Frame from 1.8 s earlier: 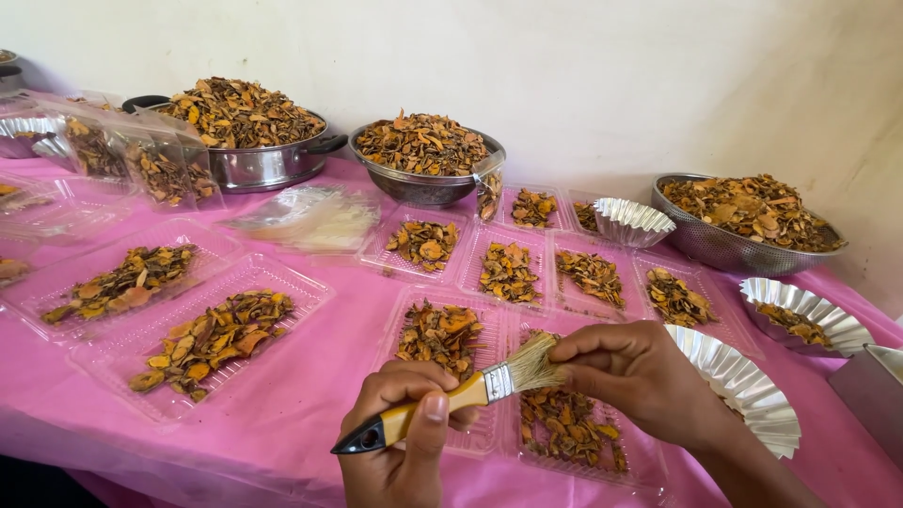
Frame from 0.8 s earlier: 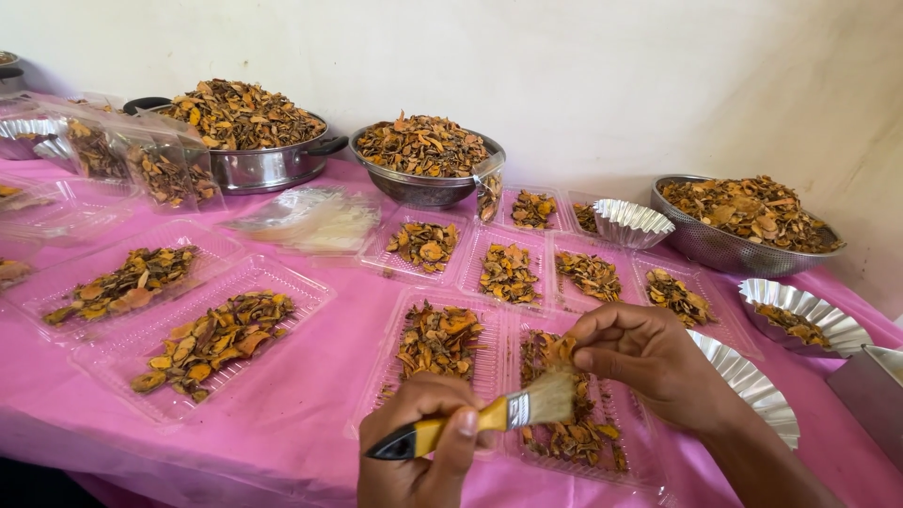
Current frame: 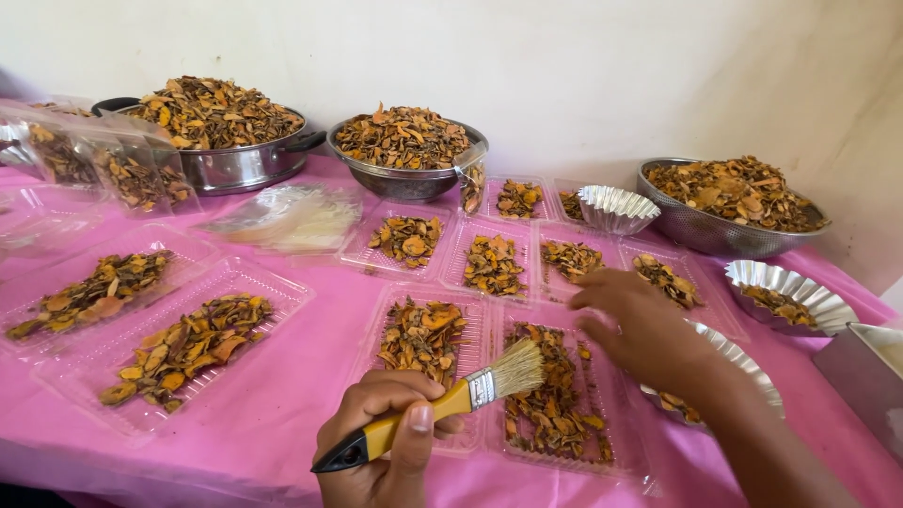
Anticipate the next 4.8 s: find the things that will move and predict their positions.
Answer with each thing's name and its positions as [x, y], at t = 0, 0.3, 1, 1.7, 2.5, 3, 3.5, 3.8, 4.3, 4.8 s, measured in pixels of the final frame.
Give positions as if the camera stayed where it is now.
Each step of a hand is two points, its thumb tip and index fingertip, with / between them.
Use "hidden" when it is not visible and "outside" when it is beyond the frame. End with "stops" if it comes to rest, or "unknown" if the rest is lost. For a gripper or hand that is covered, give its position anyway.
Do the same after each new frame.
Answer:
yellow-handled paintbrush: [451, 401] [450, 402] [450, 401] [450, 404] [468, 401] [482, 414] [462, 402] [458, 389] [480, 414] [458, 388]
left hand: [417, 407]/[424, 404] [421, 406]/[426, 402] [421, 403]/[427, 401] [424, 405]/[432, 401] [448, 411]/[449, 405] [464, 418]/[465, 417] [441, 418]/[439, 415] [425, 416]/[436, 404] [463, 407]/[457, 429] [426, 404]/[438, 401]
right hand: [577, 317]/[566, 309] [541, 343]/[532, 341] [541, 357]/[530, 354] [535, 360]/[536, 351] [555, 350]/[543, 337] [553, 355]/[547, 346] [558, 326]/[551, 315] [555, 330]/[550, 320] [554, 350]/[544, 340] [554, 348]/[542, 334]

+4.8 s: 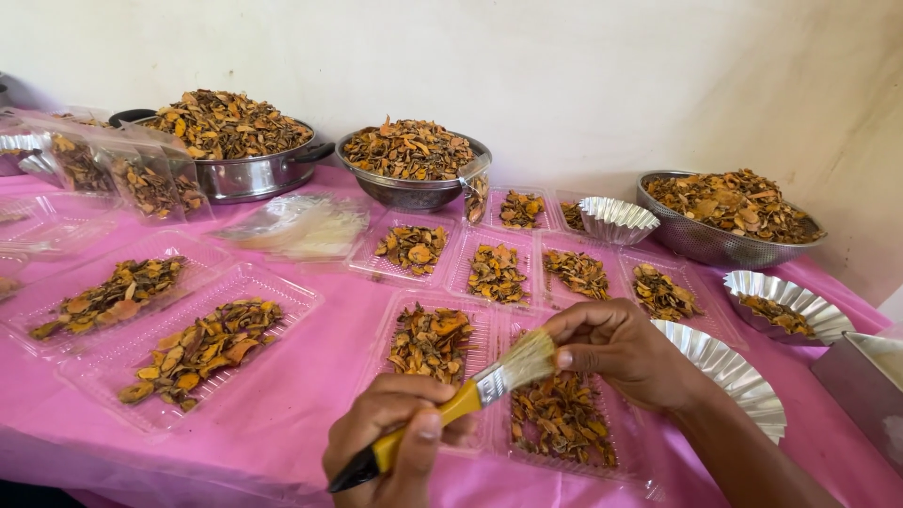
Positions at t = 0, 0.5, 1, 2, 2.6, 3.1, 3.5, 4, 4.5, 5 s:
yellow-handled paintbrush: [460, 401] [484, 436] [472, 417] [480, 413] [465, 419] [482, 436] [472, 435] [478, 427] [464, 416] [460, 414]
long dried turmeric slice: [550, 347] [555, 351] [551, 356] [533, 350] [548, 351] [551, 357] [551, 357] [685, 377] hidden hidden
left hand: [429, 417]/[440, 414] [473, 425]/[464, 450] [450, 428]/[452, 436] [466, 424]/[463, 427] [444, 437]/[441, 435] [464, 427]/[460, 448] [456, 429]/[459, 447] [461, 427]/[464, 440] [438, 414]/[446, 426] [432, 412]/[440, 426]
right hand: [556, 361]/[545, 347] [564, 343]/[554, 325] [544, 346]/[555, 344] [534, 358]/[517, 344] [554, 367]/[538, 346] [560, 359]/[552, 343] [561, 355]/[555, 340] [678, 356]/[682, 364] [551, 399]/[528, 354] [544, 389]/[566, 391]

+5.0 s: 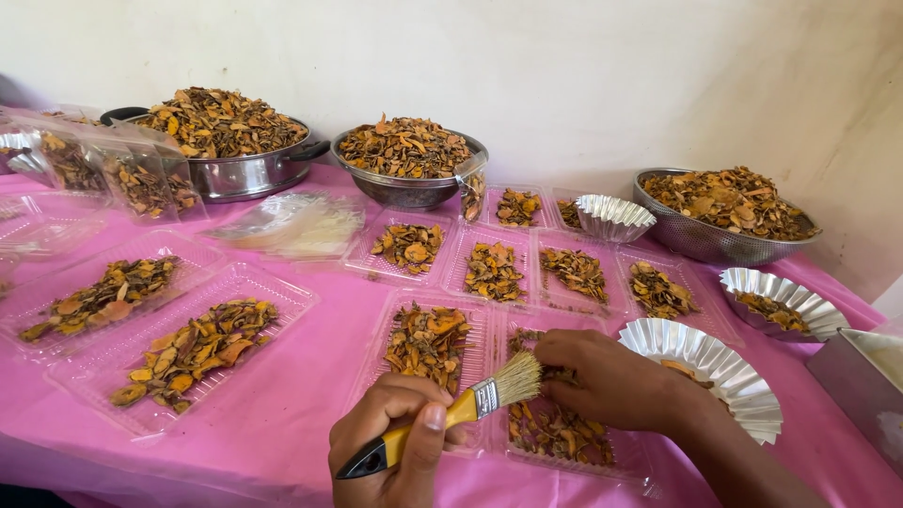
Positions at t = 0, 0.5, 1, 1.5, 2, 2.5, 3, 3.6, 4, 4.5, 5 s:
yellow-handled paintbrush: [460, 408] [454, 407] [457, 404] [458, 406] [452, 405] [465, 411] [472, 423] [465, 418] [463, 423] [455, 405] [473, 411]
left hand: [432, 406]/[440, 420] [423, 404]/[433, 413] [430, 403]/[439, 411] [432, 403]/[439, 416] [424, 402]/[433, 410] [442, 411]/[444, 423] [449, 428]/[454, 437] [439, 420]/[441, 433] [442, 421]/[443, 435] [428, 419]/[435, 422] [456, 404]/[459, 419]
right hand: [543, 385]/[565, 386] [541, 369]/[556, 377] [544, 361]/[536, 363] [548, 369]/[534, 362] [557, 356]/[548, 353] [540, 382]/[540, 365] [533, 375]/[530, 368] [541, 366]/[529, 355] [549, 358]/[542, 344] [544, 366]/[540, 354] [551, 366]/[549, 356]

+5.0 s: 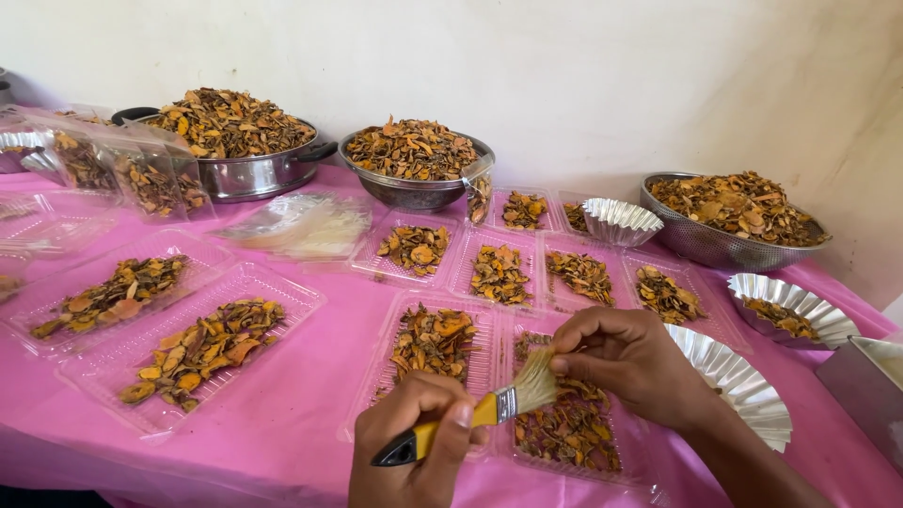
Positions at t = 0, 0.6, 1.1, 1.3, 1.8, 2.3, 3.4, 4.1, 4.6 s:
yellow-handled paintbrush: [481, 411] [475, 414] [514, 420] [489, 412] [498, 424] [509, 417] [543, 332] [551, 339] [543, 339]
left hand: [465, 404]/[467, 418] [453, 435]/[452, 439] [512, 458]/[503, 447] [485, 425]/[474, 428] [495, 437]/[488, 438] [489, 439]/[498, 429] [593, 326]/[560, 339] [600, 334]/[577, 342] [594, 329]/[573, 340]
right hand: [558, 367]/[556, 357] [562, 338]/[565, 337] [563, 335]/[566, 334] [563, 340]/[568, 338] [605, 376]/[615, 385] [591, 367]/[632, 389] [559, 428]/[546, 413] [551, 429]/[541, 426] [585, 351]/[567, 347]

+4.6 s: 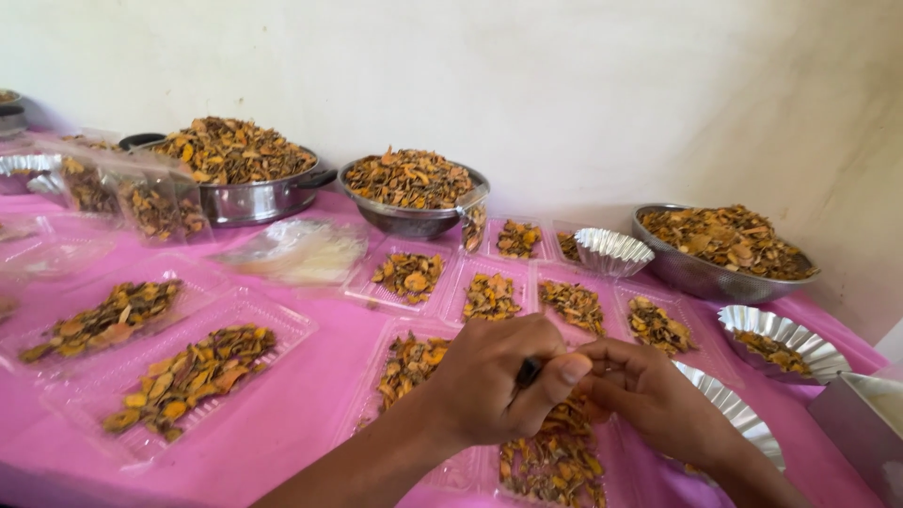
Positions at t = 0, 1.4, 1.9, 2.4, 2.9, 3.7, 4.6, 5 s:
yellow-handled paintbrush: [529, 371] [558, 357] [539, 360] [529, 347] [526, 353] [522, 353] [520, 342] [528, 339]
thin dried turmeric slice: hidden [592, 340] [585, 347] [583, 349] [596, 365] hidden hidden hidden
broad dried turmeric slice: hidden hidden hidden hidden hidden hidden [568, 359] [570, 335]
left hand: [576, 363]/[558, 372] [567, 364]/[555, 363] [569, 353]/[535, 367] [535, 320]/[521, 342] [547, 324]/[522, 348] [563, 342]/[540, 355] [547, 323]/[524, 345] [563, 325]/[537, 345]
right hand: [574, 381]/[557, 377] [590, 342]/[584, 353] [594, 342]/[589, 351] [592, 348]/[586, 359] [606, 362]/[600, 378] [555, 381]/[554, 378] [565, 350]/[557, 357] [571, 323]/[561, 334]

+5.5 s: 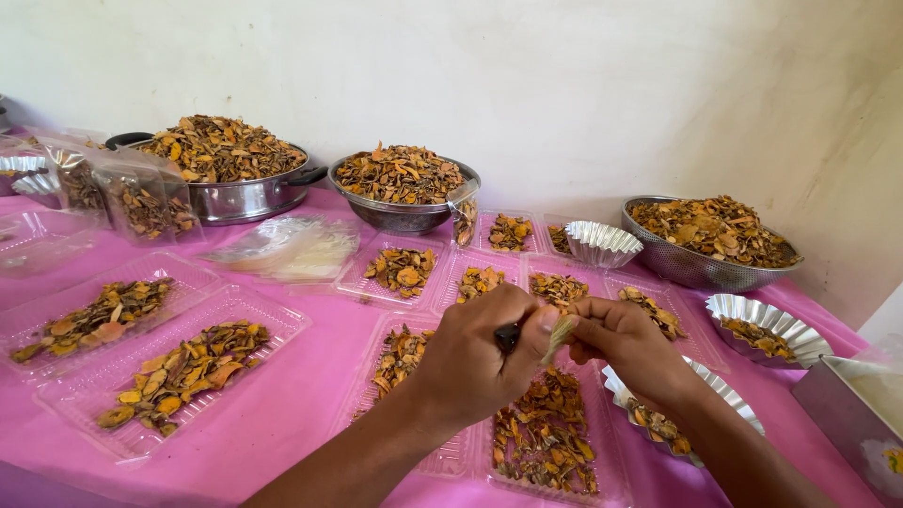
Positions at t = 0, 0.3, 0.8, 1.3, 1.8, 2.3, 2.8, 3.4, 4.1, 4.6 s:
left hand: [549, 319]/[540, 333] [533, 313]/[520, 323] [550, 319]/[528, 337] [548, 319]/[534, 330] [533, 298]/[522, 328] [544, 315]/[528, 337] [540, 310]/[525, 326] [539, 300]/[522, 331] [548, 308]/[537, 334] [556, 308]/[535, 332]
right hand: [569, 323]/[565, 341] [566, 323]/[566, 340] [571, 318]/[566, 329] [580, 314]/[570, 322] [584, 326]/[577, 333] [664, 374]/[653, 381] [538, 378]/[542, 383] [550, 371]/[549, 372] [567, 329]/[569, 321] [569, 327]/[569, 316]

